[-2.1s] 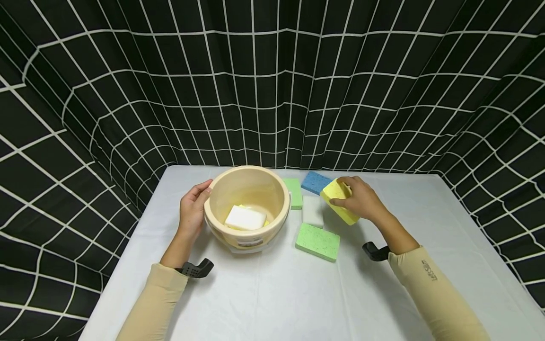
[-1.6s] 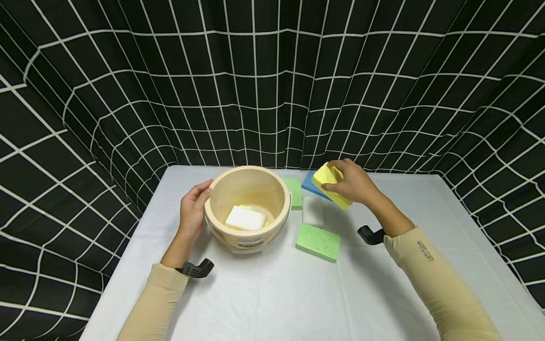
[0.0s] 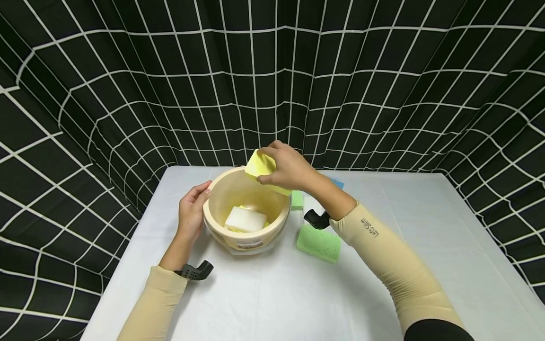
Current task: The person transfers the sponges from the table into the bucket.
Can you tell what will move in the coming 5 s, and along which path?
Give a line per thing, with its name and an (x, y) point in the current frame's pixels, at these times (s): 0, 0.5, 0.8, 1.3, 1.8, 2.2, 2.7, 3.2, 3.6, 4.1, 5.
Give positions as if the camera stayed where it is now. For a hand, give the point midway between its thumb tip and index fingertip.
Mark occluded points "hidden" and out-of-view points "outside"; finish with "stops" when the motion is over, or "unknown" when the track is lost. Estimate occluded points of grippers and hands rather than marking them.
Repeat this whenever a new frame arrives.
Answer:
yellow sponge: (267, 172) (250, 182) (246, 190) (242, 202) (241, 209) (242, 212) (244, 215) stops
right hand: (263, 166) (245, 177) (241, 187) (237, 201) (234, 208) (235, 214) (238, 216) (238, 219) (237, 218) (233, 207) (284, 195)

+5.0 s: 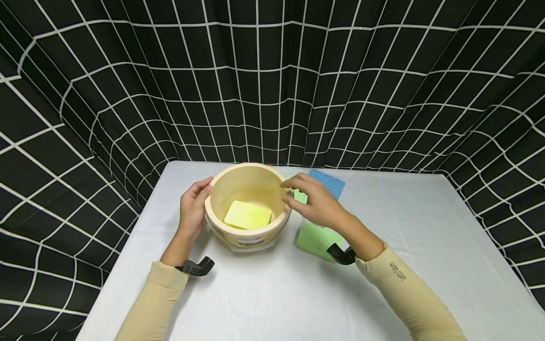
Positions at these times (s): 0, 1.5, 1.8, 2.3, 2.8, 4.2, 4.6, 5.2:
green sponge: (319, 242) (319, 242) (319, 242) (319, 240) (319, 240) (316, 198) (317, 190) (307, 180)
right hand: (287, 193) (324, 235) (323, 240) (322, 242) (322, 241) (321, 201) (321, 193) (311, 182)

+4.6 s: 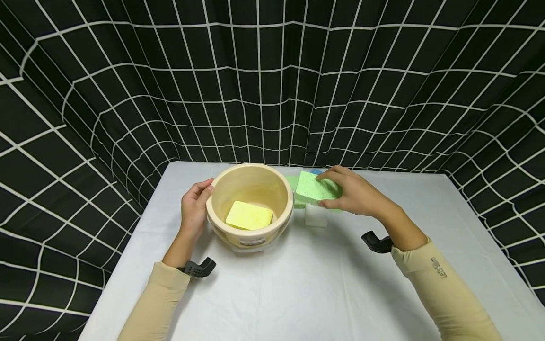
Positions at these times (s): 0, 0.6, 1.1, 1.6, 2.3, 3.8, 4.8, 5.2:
green sponge: (318, 190) (307, 180) (289, 172) (269, 175) (250, 191) (240, 208) (243, 211) (243, 212)
right hand: (323, 193) (312, 182) (293, 173) (274, 176) (254, 193) (243, 210) (241, 211) (250, 192)

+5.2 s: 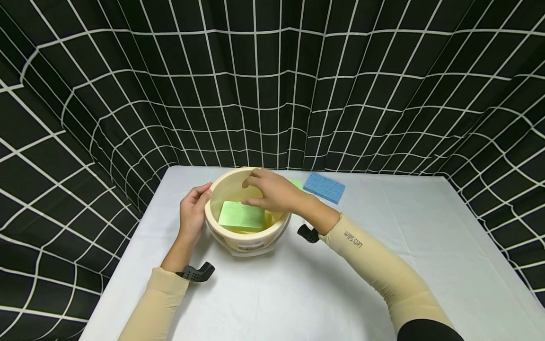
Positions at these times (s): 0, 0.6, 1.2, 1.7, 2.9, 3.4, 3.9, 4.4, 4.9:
right hand: (248, 195) (276, 162) (309, 160) (318, 166) (320, 179) (322, 179) (324, 183) stops

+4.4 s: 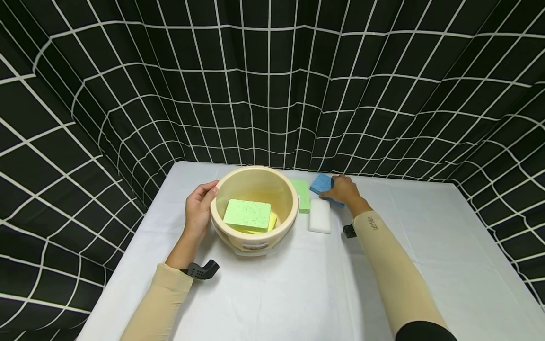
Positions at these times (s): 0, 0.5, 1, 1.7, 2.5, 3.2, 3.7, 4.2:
blue sponge: (329, 189) (328, 187) (329, 189) (328, 185) (319, 178) (311, 171) (292, 168) (270, 173)
right hand: (333, 187) (333, 184) (334, 185) (332, 181) (322, 174) (312, 169) (294, 166) (271, 172)

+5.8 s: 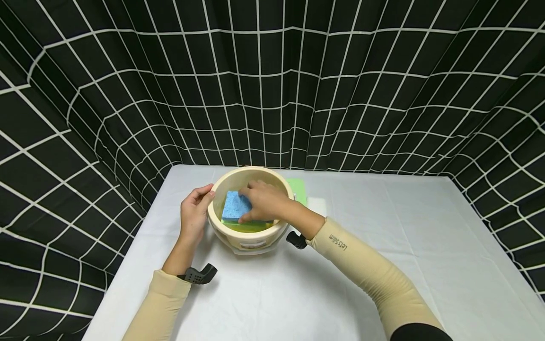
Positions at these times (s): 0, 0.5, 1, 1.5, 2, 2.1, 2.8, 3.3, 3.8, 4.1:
right hand: (243, 208) (244, 212) (243, 207) (248, 188) (269, 154) (274, 150) (294, 156) (294, 164) (294, 172) (296, 174)

